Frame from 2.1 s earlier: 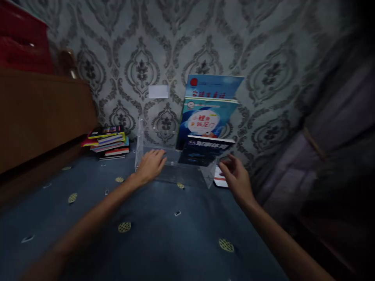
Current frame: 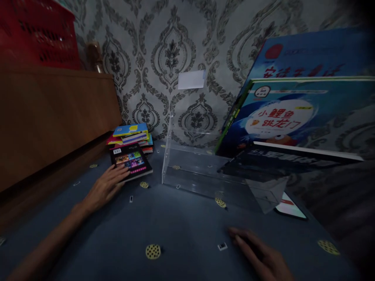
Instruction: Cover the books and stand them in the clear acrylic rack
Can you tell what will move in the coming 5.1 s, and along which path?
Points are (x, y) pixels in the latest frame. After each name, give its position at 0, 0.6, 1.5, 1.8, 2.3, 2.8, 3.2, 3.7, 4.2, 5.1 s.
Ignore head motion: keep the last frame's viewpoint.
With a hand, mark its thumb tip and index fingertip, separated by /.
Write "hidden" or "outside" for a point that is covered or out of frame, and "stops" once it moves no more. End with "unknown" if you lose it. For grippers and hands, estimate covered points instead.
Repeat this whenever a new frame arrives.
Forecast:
pink and purple book with black back cover: (131, 162) (129, 186) (194, 260) outside (243, 280) (244, 280) (244, 280) (243, 280) outside outside
left hand: (122, 184)/(130, 174) (128, 172)/(129, 165) (187, 217)/(190, 202) (219, 226)/(219, 210) (192, 207)/(200, 211) (195, 210)/(203, 213) (199, 212)/(206, 213) (202, 214)/(212, 215) (213, 220)/(225, 218) (219, 220)/(218, 219)
right hand: (233, 235)/(225, 230) (233, 236)/(223, 230) (242, 241)/(229, 231) (243, 240)/(231, 227) (239, 236)/(228, 219) (240, 238)/(227, 218) (240, 238)/(228, 219) (240, 238)/(227, 219) (238, 238)/(227, 219) (224, 234)/(220, 213)

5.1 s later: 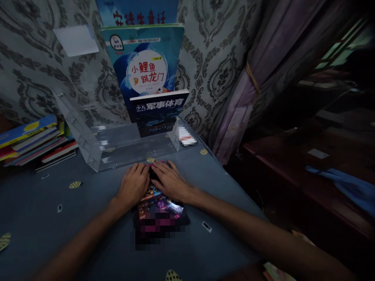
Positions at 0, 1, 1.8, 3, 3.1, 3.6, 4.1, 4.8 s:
pink and purple book with black back cover: (158, 203) (151, 203) (151, 204) (152, 199) (151, 197) (151, 197) (151, 197) (151, 194)
left hand: (147, 173)/(149, 172) (162, 173)/(169, 166) (163, 173)/(171, 167) (160, 171)/(168, 164) (158, 169)/(165, 161) (158, 169)/(165, 162) (162, 173)/(167, 166) (165, 186)/(170, 177)
right hand: (152, 180)/(149, 167) (169, 179)/(165, 168) (169, 183)/(165, 169) (174, 233)/(166, 193) (175, 227)/(166, 192) (174, 225)/(167, 195) (174, 225)/(168, 196) (174, 221)/(166, 197)

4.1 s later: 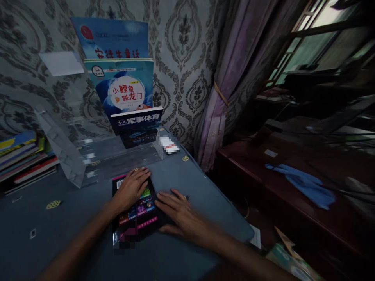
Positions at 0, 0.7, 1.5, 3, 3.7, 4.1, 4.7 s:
left hand: (146, 183)/(152, 175) (149, 194)/(155, 186) (156, 230)/(164, 219) (142, 269)/(146, 243) (146, 241)/(149, 220) (129, 191)/(131, 182) (117, 188)/(122, 178)
right hand: (158, 232)/(152, 204) (158, 229)/(150, 206) (157, 229)/(153, 201) (154, 271)/(140, 245) (163, 256)/(148, 243) (163, 254)/(148, 245) (152, 234)/(141, 215)

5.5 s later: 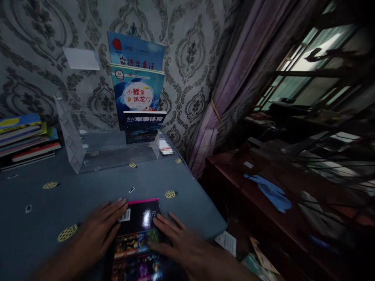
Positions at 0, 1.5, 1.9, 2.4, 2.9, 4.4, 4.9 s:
pink and purple book with black back cover: (138, 242) (133, 195) (133, 197) (133, 198) (133, 198) (131, 196) (130, 200)
left hand: (118, 224)/(130, 206) (106, 191)/(112, 186) (112, 181)/(116, 175) (125, 178)/(130, 171) (141, 175)/(146, 169) (144, 191)/(151, 185) (146, 200)/(153, 191)
right hand: outside/(147, 242) (144, 188)/(144, 178) (137, 184)/(136, 173) (137, 184)/(136, 173) (139, 185)/(138, 170) (148, 203)/(145, 190) (149, 226)/(146, 203)

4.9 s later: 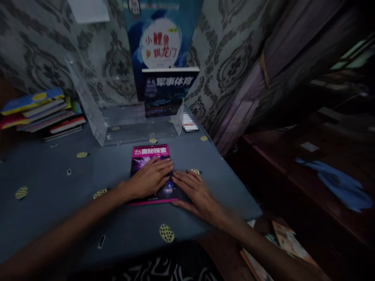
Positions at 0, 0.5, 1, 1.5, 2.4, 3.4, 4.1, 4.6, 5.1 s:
pink and purple book with black back cover: (152, 174) (150, 163) (150, 162) (149, 163) (148, 162) (150, 162) (149, 163) (150, 164) (152, 158)
left hand: (168, 176)/(175, 167) (166, 165)/(170, 156) (168, 177)/(174, 168) (159, 200)/(166, 185) (133, 192)/(142, 182) (131, 182)/(136, 179) (138, 164)/(138, 153) (131, 149)/(127, 145) (142, 142)/(143, 143)
right hand: (172, 200)/(168, 179) (171, 183)/(167, 175) (170, 183)/(173, 170) (171, 186)/(166, 173) (130, 158)/(125, 151) (144, 213)/(129, 205) (154, 174)/(150, 158) (152, 166)/(150, 153) (159, 152)/(163, 143)

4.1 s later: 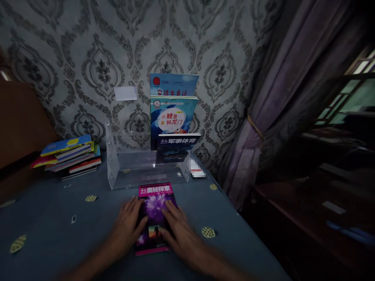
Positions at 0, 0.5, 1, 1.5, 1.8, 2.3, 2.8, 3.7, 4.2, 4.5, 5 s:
pink and purple book with black back cover: (156, 215) (157, 216) (160, 210) (175, 197) (179, 205) (182, 129) (174, 142) (173, 146) stops
left hand: (144, 215)/(145, 201) (140, 197)/(136, 191) (152, 190)/(152, 190) (164, 209)/(165, 195) (159, 223)/(164, 220) (162, 143)/(162, 135) (160, 149)/(157, 139) (159, 145)/(157, 143) stops
right hand: (161, 231)/(158, 208) (159, 220)/(158, 203) (168, 203)/(171, 192) (191, 196)/(192, 173) (196, 206)/(192, 194) (194, 136)/(195, 127) (188, 145)/(186, 139) (189, 149)/(185, 143) stops

